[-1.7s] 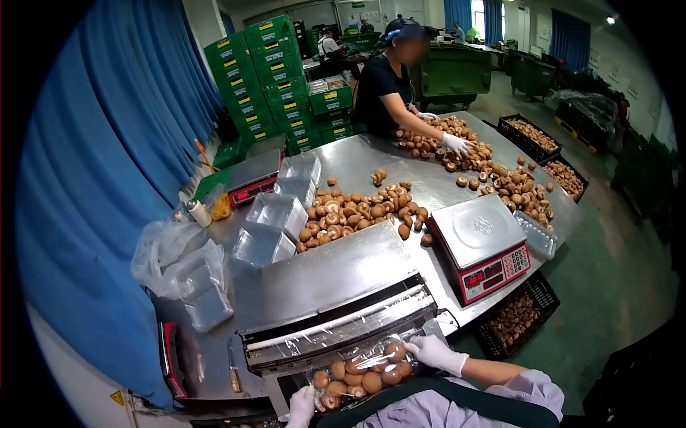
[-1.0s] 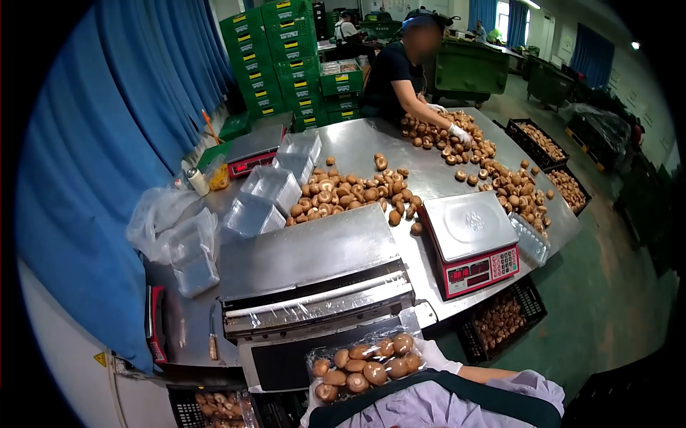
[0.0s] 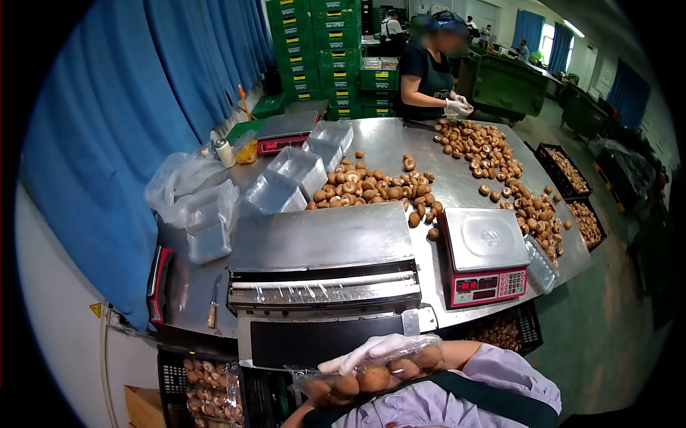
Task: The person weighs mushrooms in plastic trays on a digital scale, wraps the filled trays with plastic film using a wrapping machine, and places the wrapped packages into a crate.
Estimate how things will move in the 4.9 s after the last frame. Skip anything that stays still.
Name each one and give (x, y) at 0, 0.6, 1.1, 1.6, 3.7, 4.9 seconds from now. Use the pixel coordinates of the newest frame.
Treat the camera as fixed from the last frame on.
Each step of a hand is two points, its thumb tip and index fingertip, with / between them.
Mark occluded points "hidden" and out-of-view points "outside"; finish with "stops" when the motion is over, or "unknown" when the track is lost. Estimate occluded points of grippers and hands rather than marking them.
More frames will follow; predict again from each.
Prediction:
film-wrapped tray of mushrooms: (371, 376) (357, 372) (217, 416) outside hidden hidden
left hand: (353, 368)/(356, 369) (332, 369)/(314, 363) (200, 427)/outside outside (263, 355)/(252, 345) (492, 263)/(489, 251)
right hand: (370, 349)/(353, 378) (337, 361)/(336, 362) (319, 360)/(317, 361) (322, 358)/(320, 361) (418, 323)/(411, 320) (570, 248)/(569, 247)

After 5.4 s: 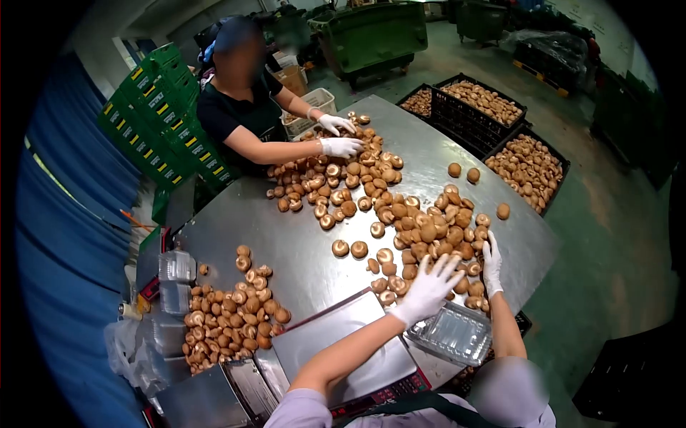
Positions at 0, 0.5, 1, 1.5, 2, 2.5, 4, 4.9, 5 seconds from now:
clear plastic mushroom tray: (451, 332) (451, 332) (451, 332) (451, 332) (451, 325) (449, 324) (342, 358) stops
heap of brown mushrooms: (434, 235) (415, 224) (371, 216) (365, 233) (363, 220) (363, 220) hidden hidden hidden
left hand: (442, 297)/(461, 269) (421, 274)/(437, 248) (379, 254)/(380, 229) (328, 261)/(332, 241) (339, 263)/(342, 255) (263, 369)/(268, 363) (275, 375)/(277, 369) (241, 349)/(250, 331) (237, 344)/(247, 324)
right hand: (485, 242)/(488, 232) (443, 228)/(447, 213) (369, 210)/(374, 192) (388, 232)/(389, 222) (440, 341)/(443, 338) (433, 349)/(440, 342) (334, 376)/(330, 363) (234, 279)/(240, 288) (231, 286)/(239, 296)

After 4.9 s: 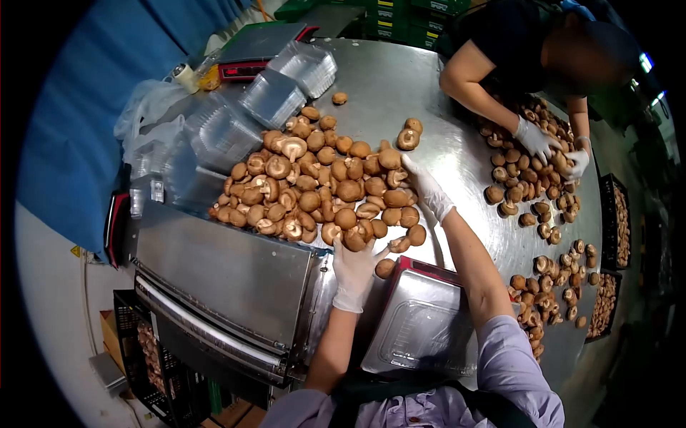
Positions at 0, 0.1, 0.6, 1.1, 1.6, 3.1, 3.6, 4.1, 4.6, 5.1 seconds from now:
handful of brown mushrooms: (373, 212) (373, 206) (377, 217) (431, 289) (457, 359) (468, 372) stops
large brown mushroom: hidden hidden hidden hidden hidden (368, 225) (351, 226) (457, 349) (469, 367) (508, 387)
brown mushroom: hidden hidden hidden hidden hidden (466, 403) (472, 339) (472, 364) (464, 394) (503, 404)
left hand: (333, 237)/(354, 220) (330, 226)/(359, 210) (343, 217)/(366, 207) (397, 252)/(422, 239) (453, 347)/(452, 320) (383, 229)/(362, 218) (370, 233)/(352, 220) (447, 368)/(444, 331) (455, 384)/(459, 350) (457, 391)/(479, 362)
right hand: (403, 155)/(388, 164) (396, 160)/(381, 173) (379, 194)/(368, 185) (451, 266)/(434, 241) (466, 353)/(473, 338) (459, 410)/(470, 394) (461, 349)/(473, 334) (470, 375)/(479, 361) (470, 411)/(484, 349) (513, 414)/(515, 373)

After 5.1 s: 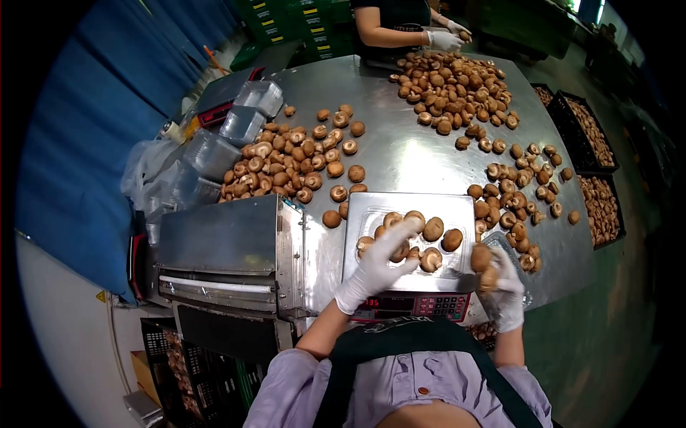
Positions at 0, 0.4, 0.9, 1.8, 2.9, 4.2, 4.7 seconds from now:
large brown mushroom: (481, 258) (533, 328) hidden hidden hidden hidden hidden
brown mushroom: (488, 279) (528, 339) hidden hidden hidden hidden hidden
brown mushroom: (331, 218) (331, 218) (344, 202) (441, 239) (439, 242) hidden hidden
left hand: (416, 262)/(417, 223) (335, 220)/(315, 193) (353, 207)/(347, 187) (422, 250)/(445, 224) (337, 232)/(333, 223) (370, 251)/(371, 231) (384, 250)/(380, 228)
right hand: (502, 283)/(486, 247) (536, 335)/(537, 323) (537, 284)/(539, 272) (451, 250)/(456, 221) (454, 265)/(466, 236) (415, 269)/(429, 246) (428, 266)/(426, 243)

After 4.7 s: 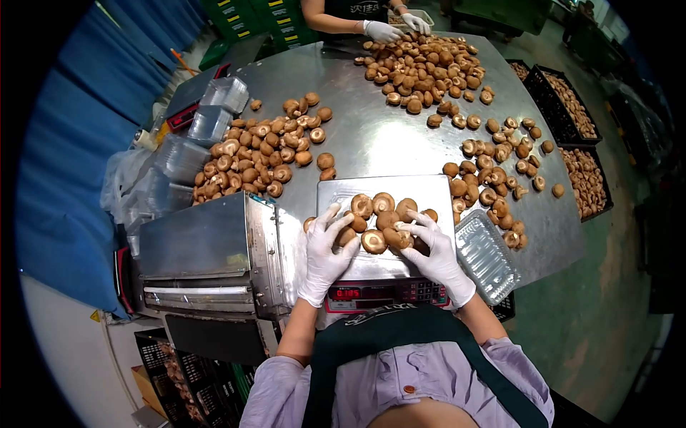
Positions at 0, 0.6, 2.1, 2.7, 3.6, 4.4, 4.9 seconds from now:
left hand: (355, 239)/(349, 217) (394, 246)/(389, 223) (343, 225)/(340, 187) (309, 200)/(309, 187) (325, 200)/(325, 192) (300, 203)/(301, 192) (325, 217)/(326, 207)
right hand: (403, 252)/(399, 228) (408, 245)/(404, 232) (486, 234)/(488, 220) (472, 239)/(473, 226) (442, 234)/(448, 224) (456, 229)/(460, 222) (439, 237)/(443, 233)

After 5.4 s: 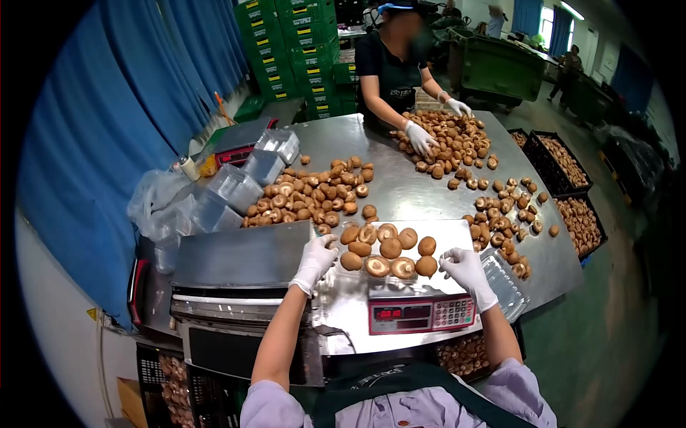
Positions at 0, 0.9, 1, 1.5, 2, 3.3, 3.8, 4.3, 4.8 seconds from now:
clear plastic mushroom tray: (388, 253) (229, 265) (228, 264) (228, 264) (228, 264) (213, 292) (242, 362) (250, 375) (236, 392)
handful of brown mushrooms: (388, 251) (229, 264) (229, 263) (229, 263) (229, 263) (213, 292) (242, 362) (250, 376) (235, 394)
sheet of clear plastic film: hidden (234, 309) (235, 306) (236, 304) (211, 235) (226, 286) (253, 356) (264, 364) (240, 385)
left hand: (335, 249)/(337, 238) (193, 275)/(196, 265) (189, 290)/(194, 281) (181, 307)/(182, 305) (175, 235)/(169, 217) (183, 289)/(186, 299) (207, 351)/(209, 357) (244, 380)/(251, 382) (228, 407)/(238, 406)
right hand: (442, 260)/(442, 261) (270, 269)/(280, 265) (276, 286)/(277, 276) (291, 323)/(286, 315) (245, 209)/(238, 193) (257, 284)/(266, 291) (277, 354)/(291, 357) (266, 372)/(261, 373) (256, 350)/(234, 355)

